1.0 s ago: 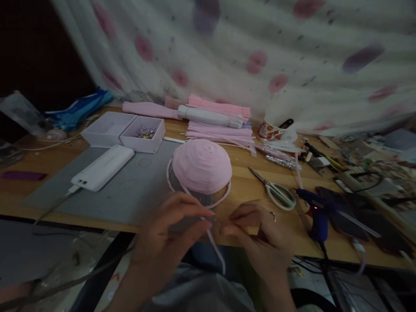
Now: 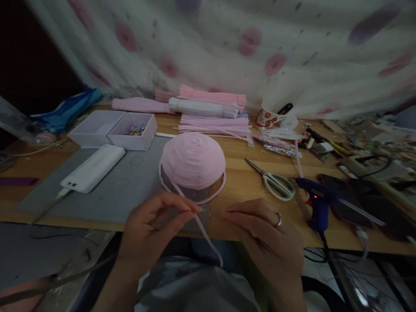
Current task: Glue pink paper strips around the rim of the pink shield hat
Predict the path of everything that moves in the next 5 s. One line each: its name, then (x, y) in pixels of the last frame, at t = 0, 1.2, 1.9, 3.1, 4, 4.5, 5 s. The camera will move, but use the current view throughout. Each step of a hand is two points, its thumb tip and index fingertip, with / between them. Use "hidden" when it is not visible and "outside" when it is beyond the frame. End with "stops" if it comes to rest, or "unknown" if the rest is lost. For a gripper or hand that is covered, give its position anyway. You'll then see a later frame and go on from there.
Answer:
pink dome hat on wire frame: (193, 164) (193, 164) (193, 164) (193, 164) (190, 160) (193, 154) (207, 151)
pink strip: (200, 224) (200, 224) (200, 224) (196, 216) (218, 187) (202, 193) (215, 195)
left hand: (188, 208)/(185, 210) (205, 228)/(205, 235) (213, 230)/(212, 228) (135, 182)/(128, 176) (192, 192)/(198, 189) (204, 192)/(204, 205) (215, 193)/(215, 199)
right hand: (231, 218)/(224, 219) (217, 222)/(216, 231) (222, 220)/(223, 225) (196, 220)/(203, 216) (231, 190)/(228, 196) (226, 235)/(214, 238) (309, 194)/(312, 205)

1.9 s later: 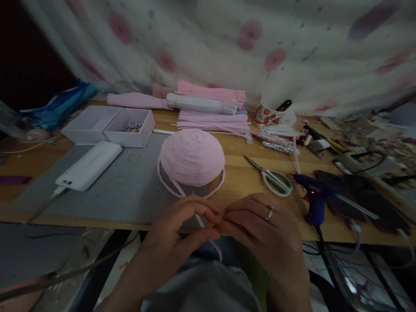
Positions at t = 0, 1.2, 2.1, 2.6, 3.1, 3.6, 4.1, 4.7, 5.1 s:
pink dome hat on wire frame: (192, 160) (192, 160) (189, 157) (193, 151) (207, 148) (219, 147) stops
pink strip: (200, 221) (195, 213) (218, 184) (202, 190) (216, 191) (219, 172) (224, 175) (224, 174) (220, 176)
blue hot glue gun: (316, 193) (316, 193) (316, 193) (316, 193) (320, 193) (327, 219) (310, 217) (305, 216) (304, 211)
left hand: (214, 227)/(213, 225) (134, 179)/(126, 174) (191, 189)/(198, 186) (204, 189)/(204, 202) (215, 190)/(215, 196) (218, 192)/(223, 196) (218, 190)/(231, 193) (220, 189)/(225, 194) (213, 190)/(224, 194)
right hand: (222, 217)/(224, 221) (196, 217)/(203, 213) (230, 187)/(227, 192) (226, 231)/(214, 234) (306, 190)/(309, 200) (309, 210)/(294, 201) (290, 213)/(280, 226) (282, 213)/(275, 225) (283, 205)/(279, 215)

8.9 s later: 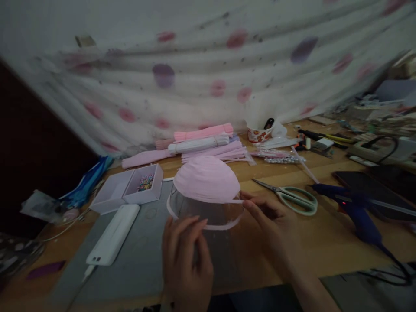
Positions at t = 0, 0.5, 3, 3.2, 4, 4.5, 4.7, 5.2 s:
pink strip: (224, 201) (221, 208) (210, 212) (212, 214) (212, 214) (209, 214) (207, 215) (210, 218)
blue hot glue gun: (352, 203) (352, 203) (317, 246) (292, 244) (283, 245) (347, 206) (353, 201) (354, 205)
left hand: (198, 229)/(205, 222) (215, 233)/(230, 228) (224, 233)/(226, 240) (224, 234)/(228, 241) (226, 234)/(229, 240) (226, 234)/(229, 240) (226, 237)/(230, 244) (230, 238)/(233, 245)
right hand: (244, 202)/(244, 205) (238, 210)/(237, 212) (296, 239)/(288, 254) (266, 239)/(273, 254) (258, 242)/(274, 256) (322, 201)/(323, 207) (334, 198)/(339, 210) (292, 241)/(290, 238)

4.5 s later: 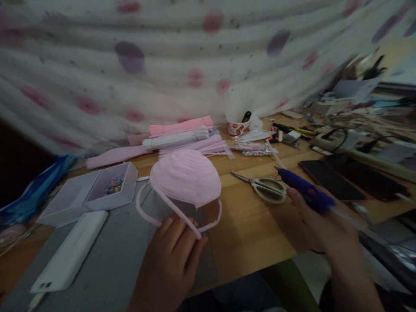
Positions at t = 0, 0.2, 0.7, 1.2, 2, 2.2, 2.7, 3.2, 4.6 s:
pink dome hat on wire frame: (184, 183) (181, 184) (182, 184) (184, 188) (185, 190) (186, 191) (196, 190) (192, 201) (187, 192)
pink strip: (182, 215) (179, 217) (183, 219) (187, 222) (204, 212) (205, 213) (214, 210) (209, 222) (194, 216)
left hand: (199, 234)/(203, 239) (199, 237)/(204, 244) (203, 238)/(207, 244) (200, 243)/(208, 241) (195, 241)/(209, 245) (197, 240)/(205, 246) (193, 246)/(195, 246) (155, 227)/(153, 220) (182, 268)/(187, 281)
right hand: (288, 189)/(290, 194) (299, 185)/(302, 195) (261, 234)/(260, 231) (207, 232)/(202, 236) (227, 205)/(222, 209) (226, 203)/(222, 214) (230, 210)/(229, 214) (226, 218)/(223, 224) (206, 220)/(201, 230)

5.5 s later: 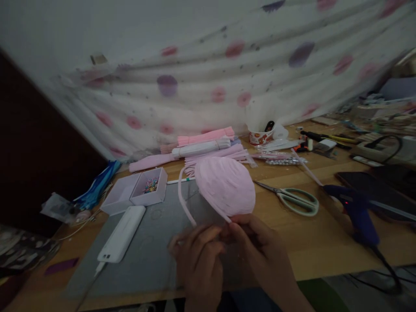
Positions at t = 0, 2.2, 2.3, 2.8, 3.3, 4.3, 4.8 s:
pink dome hat on wire frame: (222, 190) (215, 182) (216, 183) (216, 182) (215, 182) (213, 185) (210, 187)
pink strip: (220, 212) (216, 209) (217, 210) (218, 210) (216, 210) (209, 209) (215, 212)
blue hot glue gun: (352, 203) (302, 253) (290, 250) (287, 246) (280, 245) (353, 205) (357, 204)
left hand: (206, 242)/(223, 252) (229, 230)/(231, 220) (231, 231)/(234, 220) (232, 230)/(234, 218) (230, 231)/(232, 220) (220, 221)/(222, 220) (218, 215)/(220, 216)
right hand: (230, 224)/(227, 227) (280, 254)/(268, 247) (274, 253)/(265, 245) (266, 243)/(267, 245) (258, 245)/(262, 244) (328, 204)/(340, 228) (336, 200)/(350, 220)

